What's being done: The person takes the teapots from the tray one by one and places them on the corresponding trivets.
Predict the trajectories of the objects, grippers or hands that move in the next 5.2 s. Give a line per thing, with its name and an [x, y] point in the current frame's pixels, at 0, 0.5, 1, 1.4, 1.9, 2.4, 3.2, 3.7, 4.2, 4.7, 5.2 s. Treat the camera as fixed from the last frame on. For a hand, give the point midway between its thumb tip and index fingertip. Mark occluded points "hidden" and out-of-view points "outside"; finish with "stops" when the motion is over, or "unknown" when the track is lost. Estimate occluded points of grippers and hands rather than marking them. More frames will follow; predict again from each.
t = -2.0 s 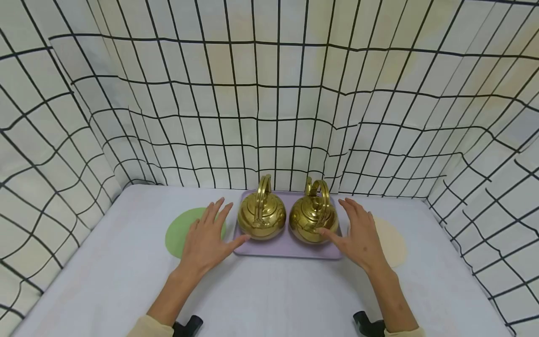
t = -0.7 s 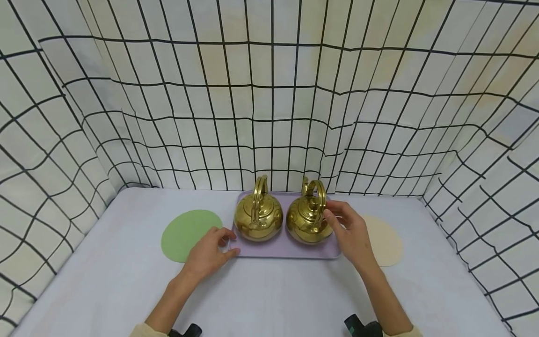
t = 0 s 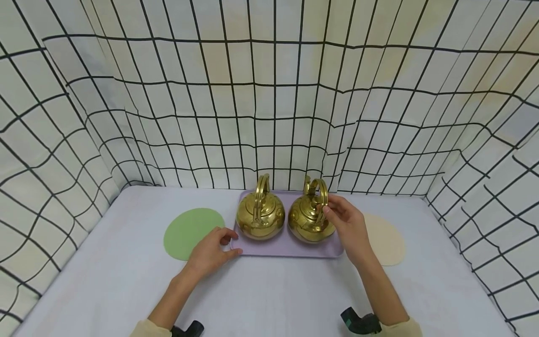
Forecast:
gold metal teapot: [312, 218] [312, 219] [313, 219] [316, 215] [328, 213] [340, 215] [347, 216] [353, 216] [359, 221] [363, 222] [366, 223]
right hand: [312, 202] [313, 202] [312, 202] [318, 201] [331, 200] [343, 202] [352, 200] [358, 201] [363, 204] [366, 206] [369, 208]

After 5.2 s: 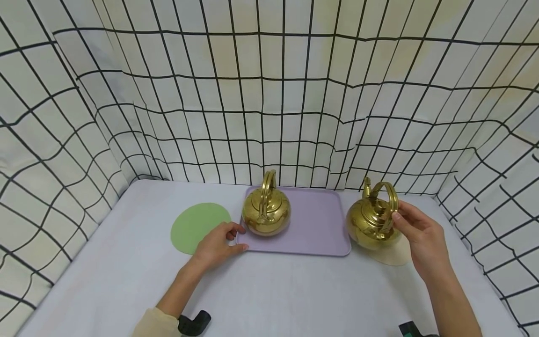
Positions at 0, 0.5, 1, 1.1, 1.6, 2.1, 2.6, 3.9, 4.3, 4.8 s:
gold metal teapot: [374, 222] [378, 224] [384, 226] [384, 227] [389, 229] stops
right hand: [378, 207] [384, 207] [390, 210] [392, 211] [396, 214] [400, 214] [403, 214] [411, 205] [396, 206] [374, 211]

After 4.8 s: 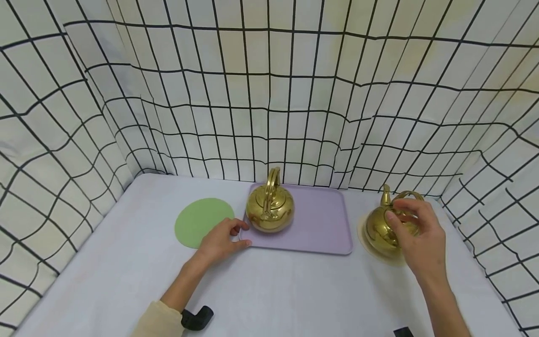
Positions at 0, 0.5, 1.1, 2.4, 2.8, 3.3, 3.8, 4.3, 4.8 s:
right hand: [378, 209] [360, 211] [348, 212] [329, 222] [324, 226] [320, 234] [317, 237] [315, 242] [312, 247]

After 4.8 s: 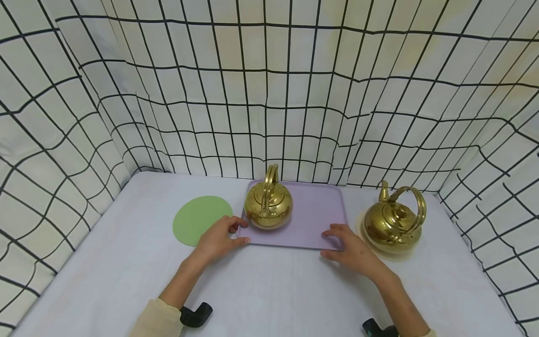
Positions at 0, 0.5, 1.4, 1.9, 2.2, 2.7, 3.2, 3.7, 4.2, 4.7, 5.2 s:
left hand: [237, 233] [238, 233] [235, 227] [233, 206] [236, 198] [242, 195] [250, 195] [254, 194] stops

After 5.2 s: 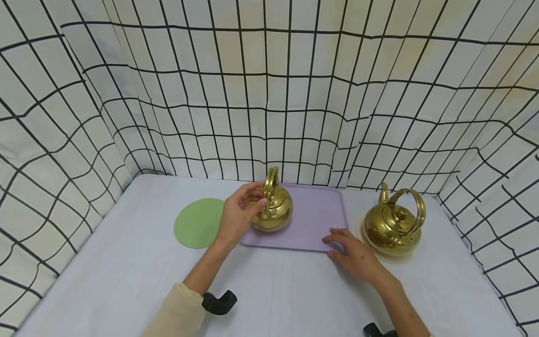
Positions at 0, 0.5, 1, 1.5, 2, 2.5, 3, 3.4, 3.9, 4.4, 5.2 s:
gold metal teapot: [269, 206] [269, 207] [268, 208] [264, 207] [256, 203] [251, 203] [245, 204] [240, 205] [237, 205] [234, 204] [229, 207]
left hand: [256, 193] [256, 192] [255, 193] [250, 192] [240, 187] [234, 186] [227, 186] [221, 186] [217, 187] [213, 186] [207, 188]

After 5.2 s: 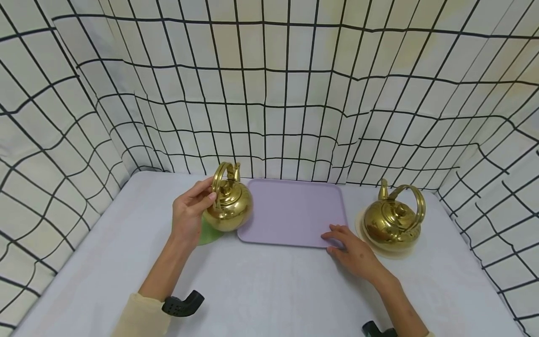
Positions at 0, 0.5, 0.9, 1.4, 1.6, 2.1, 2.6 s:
gold metal teapot: [227, 205] [220, 207] [215, 208] [208, 208] [207, 207] [202, 208] [199, 208]
left hand: [205, 186] [198, 187] [193, 188] [184, 186] [182, 186] [176, 186] [174, 187]

